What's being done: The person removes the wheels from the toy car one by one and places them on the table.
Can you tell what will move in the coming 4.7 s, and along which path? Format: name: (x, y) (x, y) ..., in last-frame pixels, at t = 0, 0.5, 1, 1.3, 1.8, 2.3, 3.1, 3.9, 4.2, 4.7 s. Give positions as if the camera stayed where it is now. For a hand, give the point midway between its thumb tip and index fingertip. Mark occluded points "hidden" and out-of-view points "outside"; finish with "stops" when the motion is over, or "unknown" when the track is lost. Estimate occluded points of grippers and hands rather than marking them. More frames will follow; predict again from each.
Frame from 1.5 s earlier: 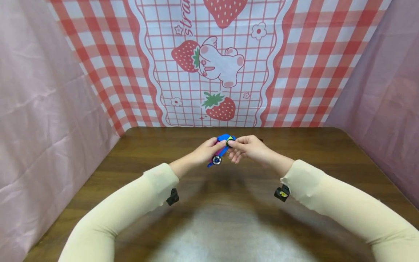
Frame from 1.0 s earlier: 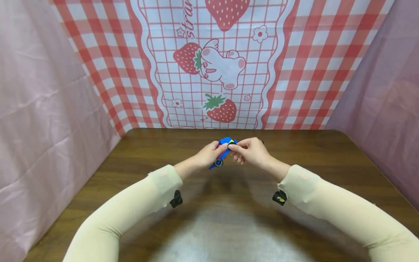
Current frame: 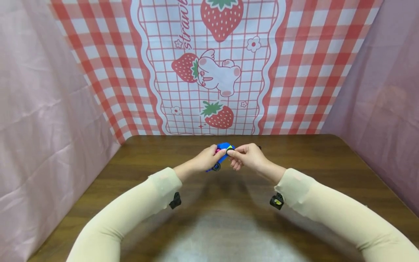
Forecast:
black toy wheel: (230, 152) (230, 151) (229, 151) (230, 148) (236, 145) (243, 141) (262, 143) (266, 149) stops
right hand: (232, 156) (234, 151) (234, 149) (235, 147) (242, 143) (249, 140) (269, 142) (273, 147) stops

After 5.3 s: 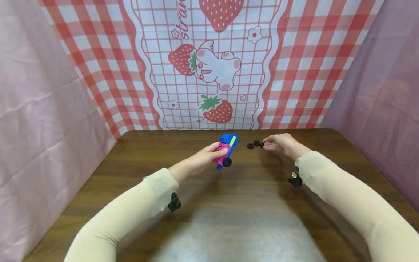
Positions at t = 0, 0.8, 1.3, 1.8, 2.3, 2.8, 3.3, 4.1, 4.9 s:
black toy wheel: (227, 162) (227, 158) (230, 159) (232, 160) (231, 160) (230, 162) (230, 164) (234, 155) (258, 135)
right hand: (268, 139) (249, 148) (239, 155) (234, 160) (233, 163) (233, 165) (233, 168) (240, 152) (262, 134)

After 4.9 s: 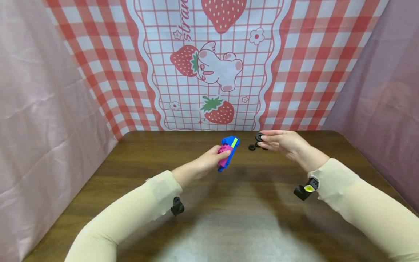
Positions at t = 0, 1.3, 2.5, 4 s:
black toy wheel: (259, 137) hidden (273, 149) hidden

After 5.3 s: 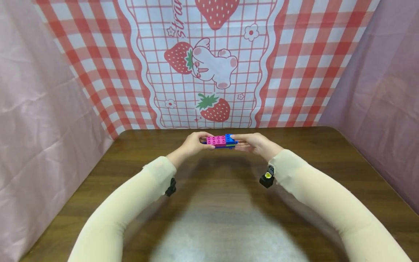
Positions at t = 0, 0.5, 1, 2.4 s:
left hand: (218, 142) (215, 142) (212, 144) (210, 147)

